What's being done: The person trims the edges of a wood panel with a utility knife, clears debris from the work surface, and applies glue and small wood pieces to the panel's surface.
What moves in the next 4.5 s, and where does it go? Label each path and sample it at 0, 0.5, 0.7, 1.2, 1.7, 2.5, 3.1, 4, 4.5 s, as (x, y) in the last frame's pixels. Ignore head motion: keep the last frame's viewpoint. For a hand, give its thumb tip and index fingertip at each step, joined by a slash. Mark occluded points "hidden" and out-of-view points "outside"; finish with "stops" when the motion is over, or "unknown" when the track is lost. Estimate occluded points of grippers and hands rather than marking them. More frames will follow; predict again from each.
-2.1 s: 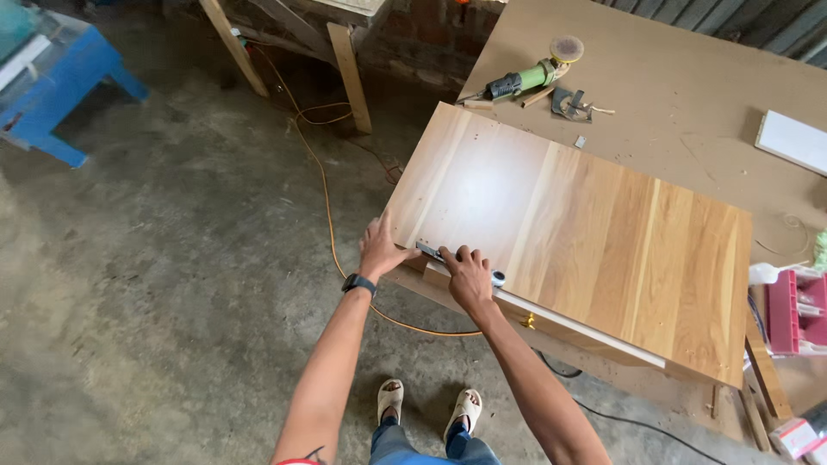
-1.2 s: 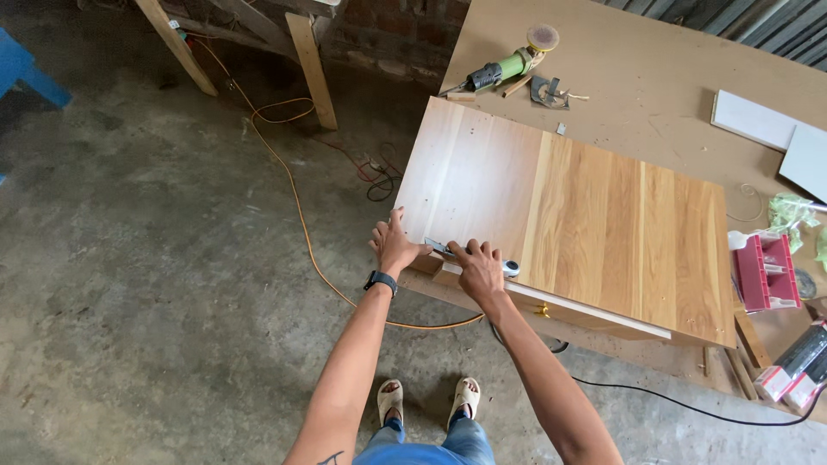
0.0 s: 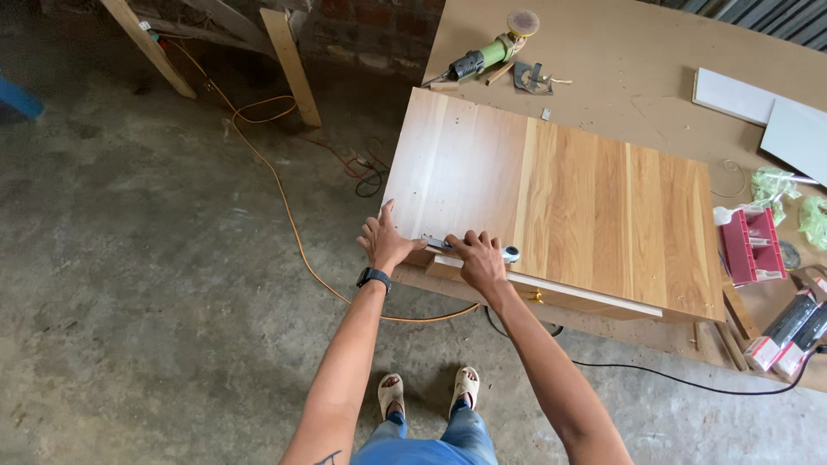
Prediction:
left hand: (428, 240)/(390, 203) (426, 244)/(393, 203) (424, 240)/(392, 202) (421, 238)/(391, 203) (421, 243)/(393, 204) (416, 246)/(389, 202) (415, 246)/(382, 198) (420, 240)/(382, 197) (406, 225)/(374, 207)
right hand: (460, 253)/(447, 240) (457, 254)/(444, 241) (454, 254)/(443, 241) (452, 257)/(441, 244) (453, 256)/(439, 241) (453, 257)/(441, 244) (455, 257)/(444, 243) (457, 258)/(456, 236) (468, 248)/(462, 228)

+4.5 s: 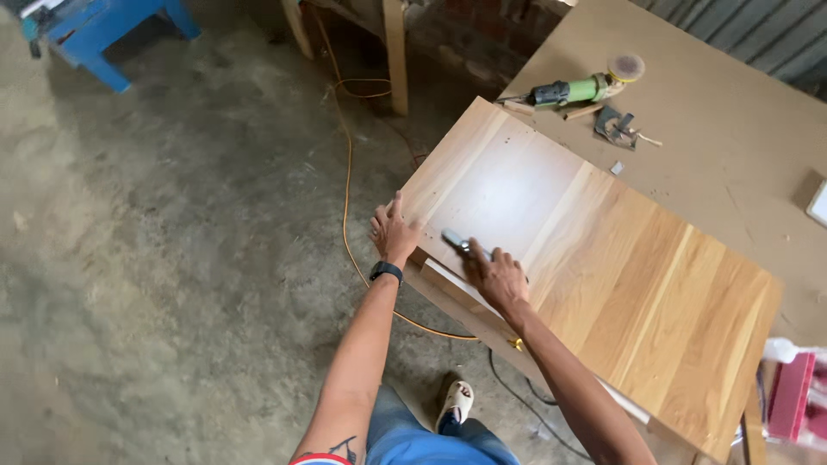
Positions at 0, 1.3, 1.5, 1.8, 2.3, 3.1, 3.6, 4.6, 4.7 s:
utility knife with silver blade and black-and-white handle: (483, 256) (463, 244) (463, 246) (466, 249) (461, 245) (509, 224) (530, 187) (536, 181) (537, 183)
left hand: (420, 221)/(398, 193) (422, 237)/(395, 201) (423, 238)/(396, 201) (424, 241)/(395, 201) (422, 235)/(394, 201) (447, 234)/(455, 208) (486, 166)/(460, 124) (507, 150)/(474, 110) (506, 152)/(475, 108)
right hand: (468, 264)/(471, 244) (457, 252)/(443, 239) (454, 252)/(443, 240) (456, 254)/(444, 243) (456, 255)/(441, 236) (496, 218)/(500, 206) (517, 182)/(518, 168) (528, 187)/(521, 168) (530, 190)/(521, 171)

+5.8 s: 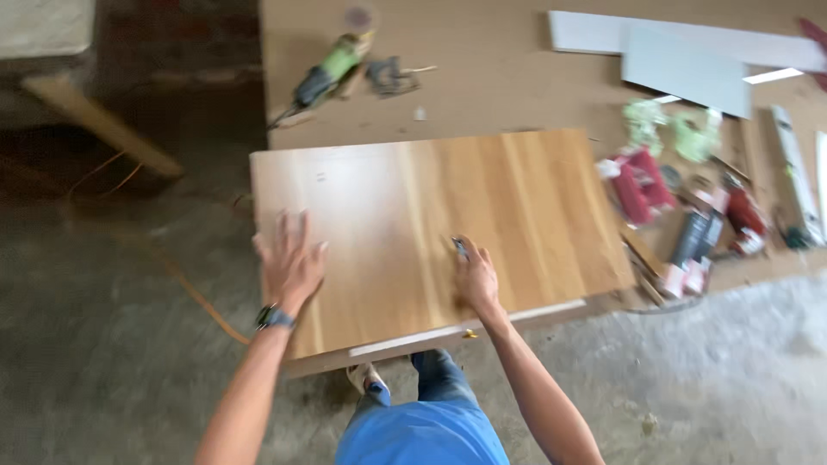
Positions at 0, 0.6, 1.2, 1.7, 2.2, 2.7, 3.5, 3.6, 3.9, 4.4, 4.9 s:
utility knife with silver blade and black-and-white handle: (469, 262) (562, 241) (567, 184) (563, 176) (563, 175) (591, 245) (581, 275) (583, 270) (578, 265) (587, 272) (586, 277)
left hand: (324, 245)/(306, 215) (518, 234)/(512, 206) (551, 194)/(539, 168) (542, 182)/(534, 161) (541, 213)/(533, 188) (539, 265)/(526, 232) (554, 268)/(518, 242) stops
right hand: (458, 257)/(462, 239) (568, 236)/(557, 231) (562, 190)/(545, 174) (561, 180)/(544, 166) (560, 184)/(549, 162) (590, 248)/(580, 229) (583, 283)/(562, 266) (585, 280)/(564, 263) (579, 287)/(560, 258) (586, 280)/(565, 267) (583, 285)/(565, 269)

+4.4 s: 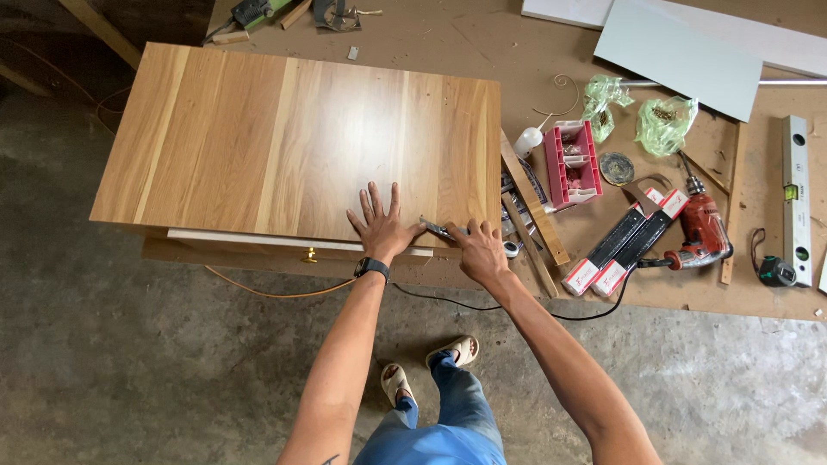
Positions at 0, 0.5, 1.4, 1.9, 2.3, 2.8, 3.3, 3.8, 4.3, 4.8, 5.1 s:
utility knife with silver blade and black-and-white handle: (470, 238) (467, 243) (466, 236) (466, 233) (467, 230) (510, 259) (485, 261) (482, 252) stops
left hand: (426, 223)/(394, 184) (426, 222)/(394, 184) (427, 219)/(394, 185) (424, 220)/(394, 184) (416, 212)/(391, 184) (474, 265)/(481, 252) (446, 236)/(428, 201) stops
right hand: (465, 245)/(448, 228) (461, 251)/(446, 229) (468, 247)/(444, 227) (470, 246)/(445, 223) (461, 235)/(444, 220) (505, 261)/(508, 238) (482, 269)/(467, 248) (476, 261)/(464, 237) (472, 279)/(466, 243) (475, 262)/(463, 238) (475, 264)/(463, 240)

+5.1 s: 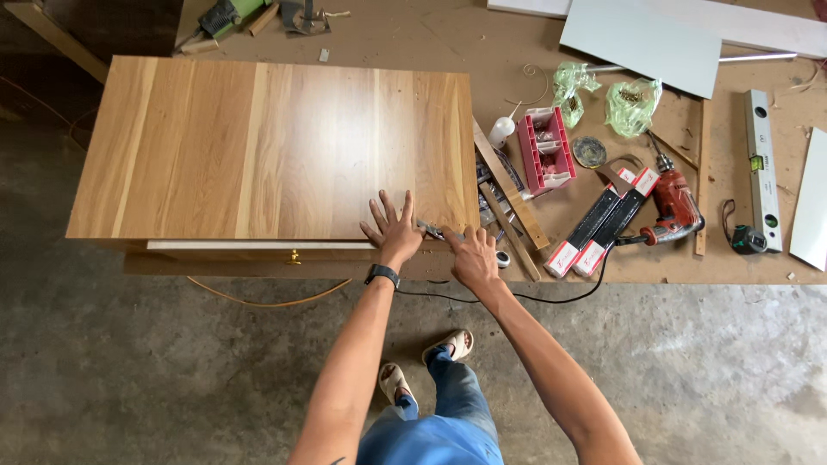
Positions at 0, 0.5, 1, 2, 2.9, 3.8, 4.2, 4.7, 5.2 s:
utility knife with silver blade and black-and-white handle: (463, 243) (460, 251) (460, 254) (462, 255) (450, 253) (459, 254) (455, 255) (448, 254) (452, 249)
left hand: (423, 226)/(407, 191) (432, 233)/(407, 191) (428, 231)/(406, 193) (423, 225)/(404, 194) (410, 234)/(401, 194) (384, 224)/(344, 185) stops
right hand: (458, 253)/(445, 231) (449, 258)/(445, 237) (448, 254)/(445, 240) (443, 252)/(438, 235) (435, 249)/(447, 238) (444, 254)/(442, 237) (441, 253)/(433, 235) (437, 252)/(432, 231) (450, 252)/(437, 224)

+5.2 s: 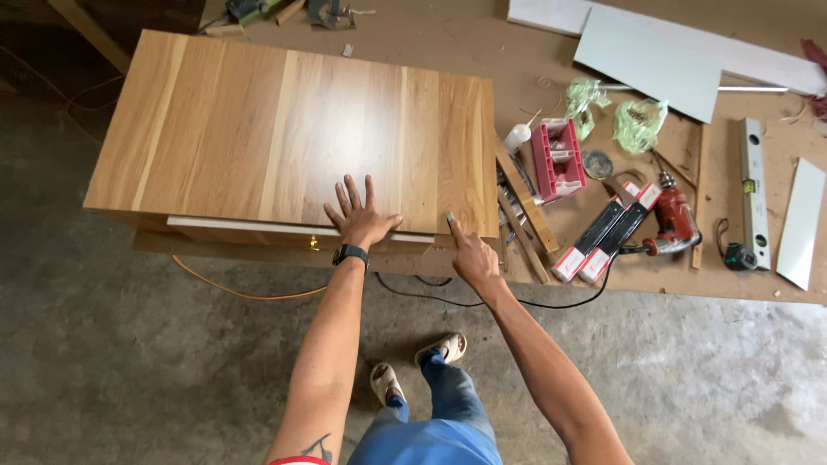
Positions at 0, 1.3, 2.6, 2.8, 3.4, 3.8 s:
utility knife with silver blade and black-and-white handle: (467, 247) (513, 236) (484, 231) (480, 233) (478, 224) (537, 225)
left hand: (403, 216)/(367, 177) (463, 246)/(457, 221) (438, 229)/(406, 211) (436, 227)/(406, 208) (439, 220)/(409, 204) (458, 234)/(438, 215)
right hand: (465, 249)/(453, 222) (518, 230)/(506, 236) (476, 240)/(459, 226) (469, 242)/(455, 229) (473, 232)/(457, 217) (531, 236)/(545, 213)

